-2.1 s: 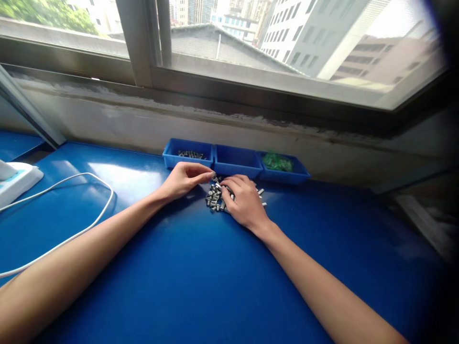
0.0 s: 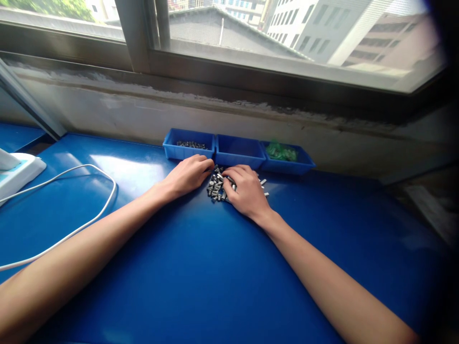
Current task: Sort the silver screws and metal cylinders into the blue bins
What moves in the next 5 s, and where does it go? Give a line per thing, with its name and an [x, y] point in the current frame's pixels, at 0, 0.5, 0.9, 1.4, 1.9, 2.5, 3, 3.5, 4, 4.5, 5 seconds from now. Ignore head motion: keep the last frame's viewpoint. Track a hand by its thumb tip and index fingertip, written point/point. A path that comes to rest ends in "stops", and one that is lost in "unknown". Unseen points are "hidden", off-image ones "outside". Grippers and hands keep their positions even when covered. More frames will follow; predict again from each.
small silver screw: hidden [213, 148] [197, 140] hidden hidden hidden hidden hidden hidden hidden hidden
small silver screw: hidden hidden hidden hidden hidden [215, 167] [213, 160] [200, 138] hidden hidden hidden
small silver screw: hidden hidden hidden hidden hidden hidden hidden hidden hidden [215, 159] [198, 137]
left hand: [211, 171]/[214, 171] [217, 146]/[210, 145] [200, 135]/[194, 136] [207, 173]/[228, 176] [209, 173]/[216, 174] [216, 170]/[215, 163] [219, 157]/[213, 162] [204, 136]/[202, 138] [206, 171]/[219, 166] [220, 161]/[215, 163] [202, 135]/[198, 134]

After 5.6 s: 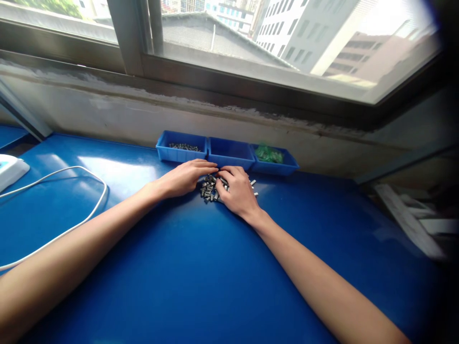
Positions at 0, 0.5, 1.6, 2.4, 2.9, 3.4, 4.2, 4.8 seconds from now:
left hand: [195, 175]/[219, 171] [203, 176]/[208, 176] [202, 148]/[198, 144] [202, 180]/[211, 177] [204, 172]/[209, 170] [213, 171]/[211, 168] [192, 137]/[187, 141] [207, 185]/[213, 179]

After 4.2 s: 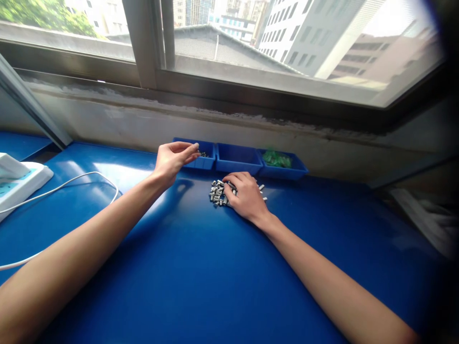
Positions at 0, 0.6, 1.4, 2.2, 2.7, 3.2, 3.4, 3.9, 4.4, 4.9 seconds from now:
small silver screw: hidden hidden hidden [208, 184] [210, 185] [218, 179] [214, 162] [210, 158] hidden hidden
left hand: [203, 145]/[197, 147] [217, 191]/[223, 185] [216, 181]/[215, 180] [202, 147]/[199, 141] [208, 186]/[213, 186] [224, 182]/[216, 182] [219, 164]/[210, 163] [213, 162]/[210, 159] [213, 187]/[218, 184] [218, 189]/[223, 182]

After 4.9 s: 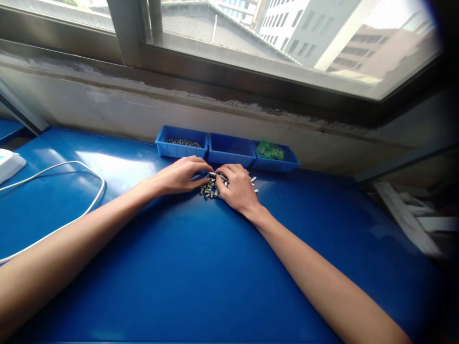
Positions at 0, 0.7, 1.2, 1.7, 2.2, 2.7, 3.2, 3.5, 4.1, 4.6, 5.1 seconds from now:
small silver screw: hidden [204, 160] [196, 140] hidden hidden hidden hidden hidden hidden hidden hidden
small silver screw: hidden hidden hidden hidden hidden [206, 162] [200, 153] hidden hidden hidden hidden
left hand: [209, 180]/[214, 174] [209, 159]/[203, 162] [199, 141]/[196, 137] [206, 180]/[214, 179] [200, 179]/[205, 182] [213, 160]/[205, 167] [203, 149]/[203, 147] [205, 179]/[215, 180] [203, 181]/[217, 182] [207, 179]/[209, 181] [213, 152]/[207, 154]

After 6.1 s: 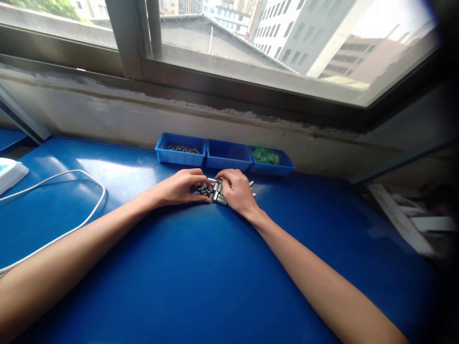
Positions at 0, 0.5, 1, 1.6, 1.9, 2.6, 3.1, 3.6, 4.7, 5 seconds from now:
small silver screw: hidden hidden hidden hidden hidden hidden [200, 185] [202, 186] [194, 154] [182, 175]
left hand: [210, 202]/[211, 189] [209, 191]/[208, 183] [205, 157]/[199, 160] [204, 170]/[206, 167] [207, 195]/[209, 191] [211, 182]/[217, 176] [190, 143]/[185, 146] [206, 194]/[207, 185] [199, 155]/[193, 154] [191, 150]/[188, 151]

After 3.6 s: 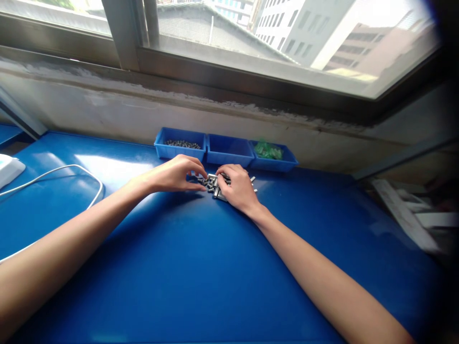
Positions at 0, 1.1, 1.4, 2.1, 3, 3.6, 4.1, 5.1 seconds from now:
small silver screw: [202, 182] [194, 149] [182, 171] [193, 176] hidden hidden hidden hidden
small silver screw: hidden hidden hidden hidden hidden [206, 178] [211, 163] hidden
left hand: [207, 190]/[208, 181] [199, 150]/[193, 149] [190, 145]/[188, 146] [193, 180]/[196, 178] [205, 187]/[211, 183] [201, 181]/[209, 180] [214, 162]/[212, 165] [205, 184]/[208, 185]

